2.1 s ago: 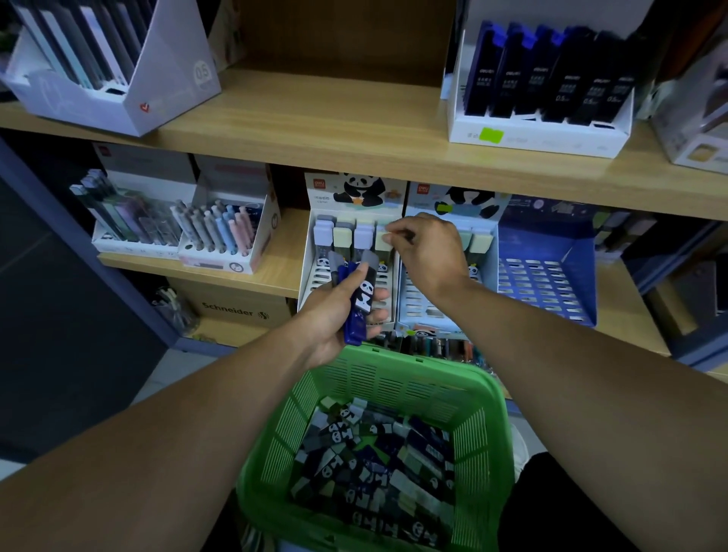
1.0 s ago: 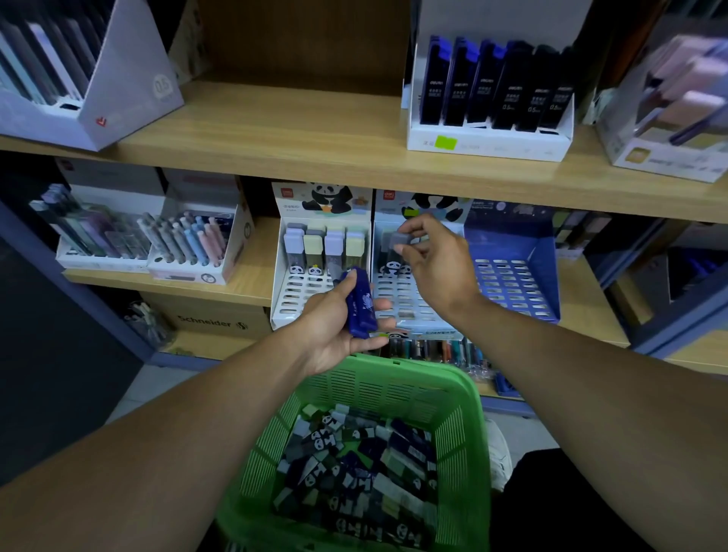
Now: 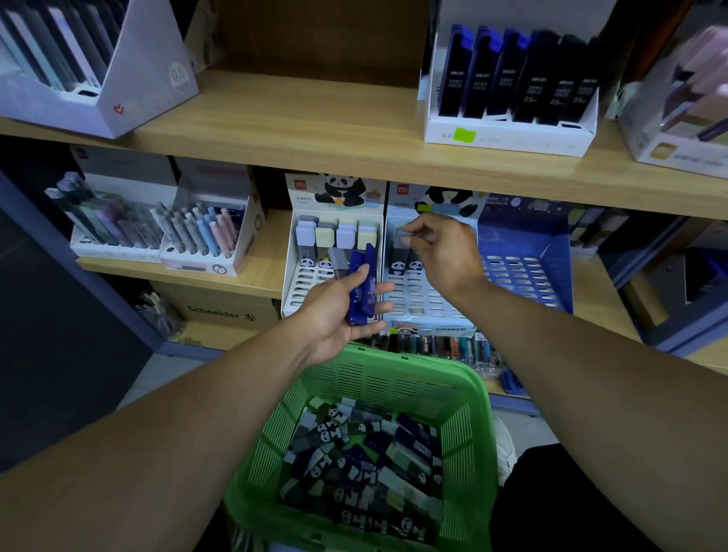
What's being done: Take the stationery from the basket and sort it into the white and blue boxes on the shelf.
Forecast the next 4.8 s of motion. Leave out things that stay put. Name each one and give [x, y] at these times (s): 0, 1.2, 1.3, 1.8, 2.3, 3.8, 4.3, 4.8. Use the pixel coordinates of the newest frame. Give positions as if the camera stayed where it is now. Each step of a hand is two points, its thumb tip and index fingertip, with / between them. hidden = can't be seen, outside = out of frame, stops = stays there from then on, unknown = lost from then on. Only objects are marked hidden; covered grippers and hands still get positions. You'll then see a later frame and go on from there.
dark grey panda lead case: [399, 250] [441, 246] stops
dark blue lead case: [369, 285] [521, 320] [518, 345] [519, 351] [500, 256] [474, 253] stops
dark blue lead case: [357, 289] [426, 301] [425, 304] [404, 291] [475, 328] [459, 328] stops
grey panda lead case: [340, 264] [410, 272] [409, 274] [435, 282] [463, 291] [449, 293] stops
left hand: [365, 268]/[377, 273] [434, 287]/[440, 293] [433, 290]/[439, 294] [409, 278]/[409, 280] [487, 307]/[491, 313] [470, 310]/[467, 308] stops
right hand: [409, 235]/[406, 235] [518, 292]/[512, 288] [509, 315]/[501, 300] [507, 320]/[500, 311] [522, 250]/[514, 242] [493, 242]/[483, 239] [501, 235]/[491, 239] [490, 238]/[483, 232]

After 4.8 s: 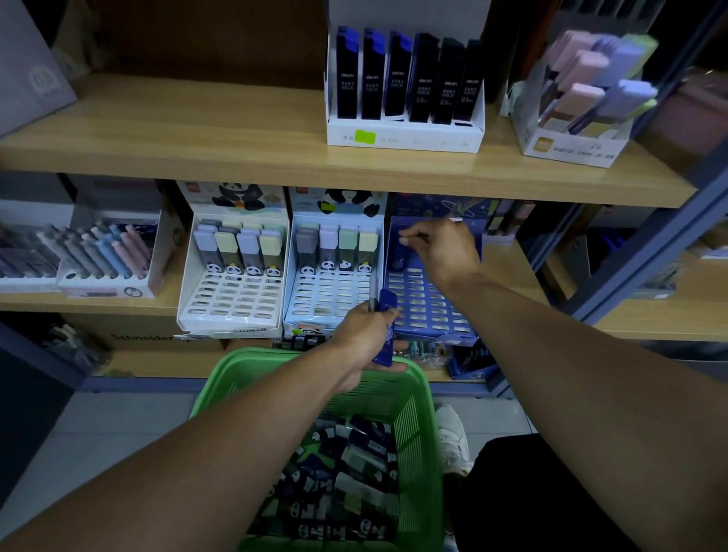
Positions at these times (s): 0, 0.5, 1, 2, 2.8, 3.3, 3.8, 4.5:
dark blue lead case: [386, 327] [380, 307] [410, 277] [426, 250] [417, 250] [418, 249] [419, 251] hidden
grey panda lead case: [373, 295] [360, 284] [343, 284] [379, 292] [377, 308] [378, 305] [381, 306] [367, 277]
left hand: [393, 308]/[395, 307] [388, 289]/[393, 297] [363, 287]/[364, 288] [395, 298]/[400, 295] [392, 304]/[399, 305] [391, 308]/[405, 310] [399, 316]/[406, 311] [377, 304]/[373, 298]
right hand: [411, 234]/[406, 229] [388, 259]/[390, 274] [432, 246]/[428, 250] [441, 237]/[436, 237] [434, 231]/[426, 228] [440, 233]/[428, 224] [433, 234]/[425, 229] [373, 258]/[378, 256]

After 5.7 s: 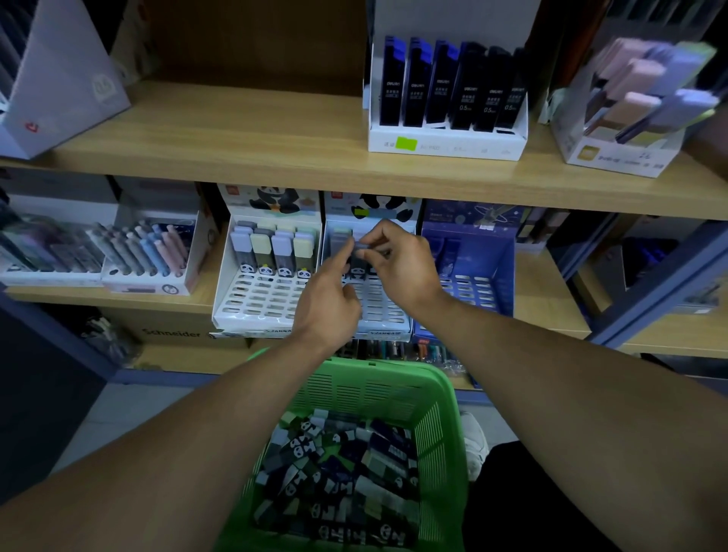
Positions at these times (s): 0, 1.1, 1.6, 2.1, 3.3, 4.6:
left hand: [346, 283]/[348, 231] [356, 290]/[353, 241] [318, 318]/[337, 325] [313, 513]/[312, 510] [332, 506]/[327, 488] [340, 454]/[352, 461]
right hand: [364, 251]/[367, 248] [374, 246]/[365, 237] [361, 264]/[351, 257] [376, 484]/[373, 453] [370, 510]/[379, 447] [326, 454]/[333, 444]

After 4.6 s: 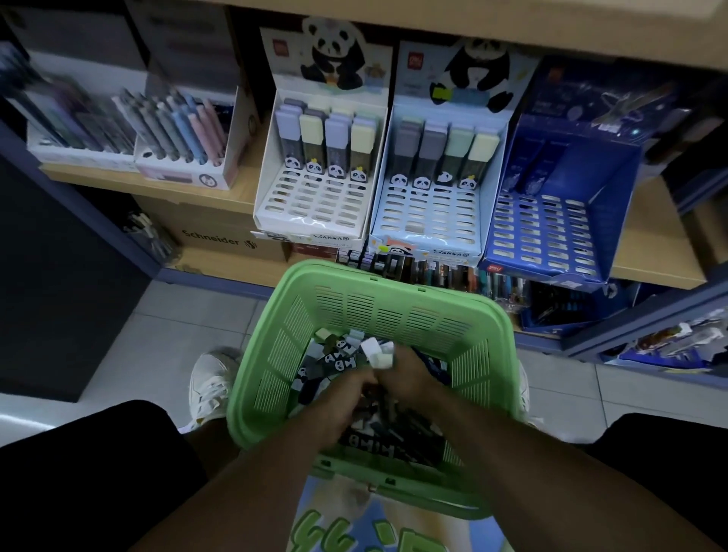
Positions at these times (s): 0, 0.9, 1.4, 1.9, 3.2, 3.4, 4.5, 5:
yellow-green capped lead case: [383, 369] [399, 266] [434, 210] [467, 175] [463, 153] stops
white lead case: [371, 351] [409, 183] [377, 198] [372, 214] [368, 215] [364, 207] [395, 223] [392, 219]
mint capped lead case: hidden hidden [356, 207] [360, 218] [358, 219] [355, 200] [389, 216] [386, 211]
white lead case: hidden hidden [345, 206] [352, 219] [350, 217] [346, 194] [384, 205] [380, 197]
dark blue lead case: hidden [355, 193] [341, 167] [343, 186] [340, 187] [338, 183] [377, 193] [373, 188]
left hand: [380, 374]/[391, 382] [404, 163]/[434, 270] [408, 208]/[413, 210] [380, 201]/[389, 219] [374, 202]/[382, 217] [374, 188]/[375, 197] [411, 205]/[404, 206] [404, 200]/[403, 202]
right hand: [365, 372]/[372, 363] [360, 222]/[381, 270] [419, 143]/[384, 186] [460, 112]/[451, 153] [467, 143]/[463, 138] [475, 146]/[468, 138] [491, 139]/[473, 129] [484, 135]/[477, 125]

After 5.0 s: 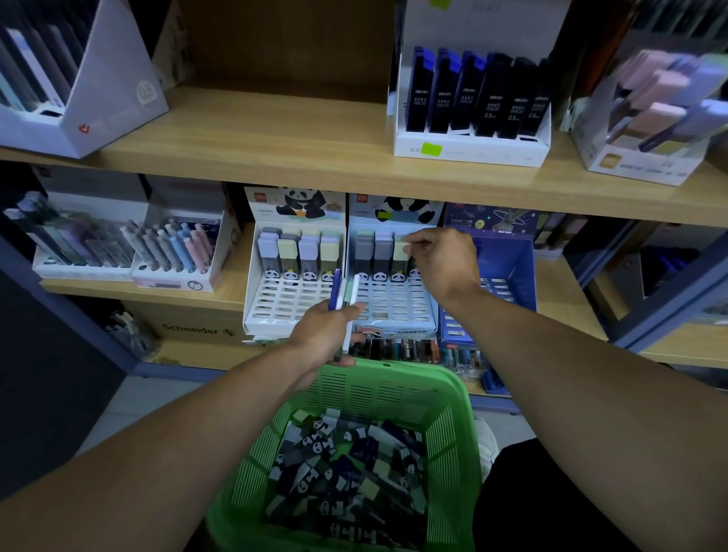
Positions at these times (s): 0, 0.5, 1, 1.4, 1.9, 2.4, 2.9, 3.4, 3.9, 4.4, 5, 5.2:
white lead case: [350, 313] [354, 313] [356, 311] [374, 304] [408, 277] [503, 261] [506, 263] [500, 263] [499, 261] [493, 261] [493, 256] [501, 253]
mint capped lead case: [346, 307] [348, 304] [349, 299] [358, 309] [360, 315] [435, 321] [439, 327] [441, 332] [438, 332] [436, 331] [424, 316] [422, 309]
white lead case: [340, 297] [342, 296] [343, 293] [351, 293] [352, 304] [429, 313] [434, 320] [435, 326] [432, 327] [431, 325] [415, 313] [411, 308]
dark blue lead case: [334, 290] [337, 289] [336, 290] [343, 281] [347, 290] [426, 299] [433, 297] [439, 302] [436, 299] [434, 298] [407, 294] [403, 291]
left hand: [359, 299]/[358, 300] [360, 299]/[355, 299] [362, 298]/[355, 300] [379, 289]/[388, 302] [391, 302]/[388, 312] [463, 321]/[459, 320] [461, 314]/[456, 313] [465, 319]/[465, 324] [461, 316]/[459, 319] [459, 314]/[457, 320] [431, 300]/[448, 311] [429, 299]/[445, 305]
right hand: [416, 244]/[411, 236] [434, 277]/[444, 292] [431, 283]/[441, 292] [380, 271]/[377, 273] [412, 251]/[416, 254] [507, 254]/[505, 241] [506, 258]/[508, 258] [508, 251]/[501, 246] [519, 247]/[509, 238] [506, 248]/[493, 235] [487, 248]/[478, 234] [433, 263]/[425, 264]

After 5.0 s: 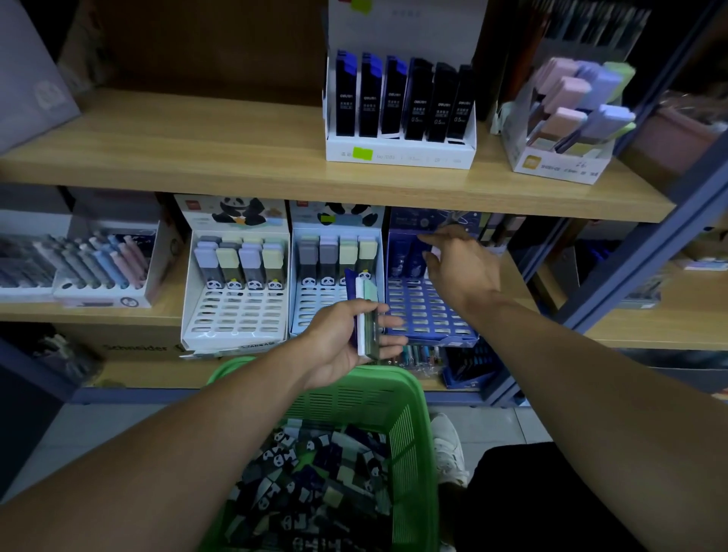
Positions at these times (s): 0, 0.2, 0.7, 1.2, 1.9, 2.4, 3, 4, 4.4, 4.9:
mint capped lead case: [371, 320] [368, 313] [361, 297] [372, 260] [369, 267] [366, 262] hidden [367, 264] stops
white lead case: [361, 318] [355, 313] [339, 311] [326, 326] [309, 307] [314, 301] [320, 308] [458, 265] stops
dark blue lead case: [351, 298] [346, 296] [331, 288] [315, 286] [292, 283] [297, 281] [298, 283] [370, 309] [374, 307] [378, 307]
left hand: [375, 304]/[393, 313] [372, 302]/[388, 307] [371, 301]/[367, 303] [329, 299]/[349, 310] [313, 281]/[327, 298] [325, 277]/[333, 291] [346, 305]/[330, 294] [377, 306]/[387, 307] [382, 304]/[391, 301] [386, 303]/[393, 300]
right hand: [430, 249]/[422, 234] [375, 266]/[369, 267] [362, 281]/[361, 266] [379, 251]/[380, 244] [378, 259]/[372, 254] [375, 242]/[369, 238] [320, 267]/[323, 271] [461, 256]/[469, 257] [462, 265]/[465, 265] [469, 244]/[470, 243]

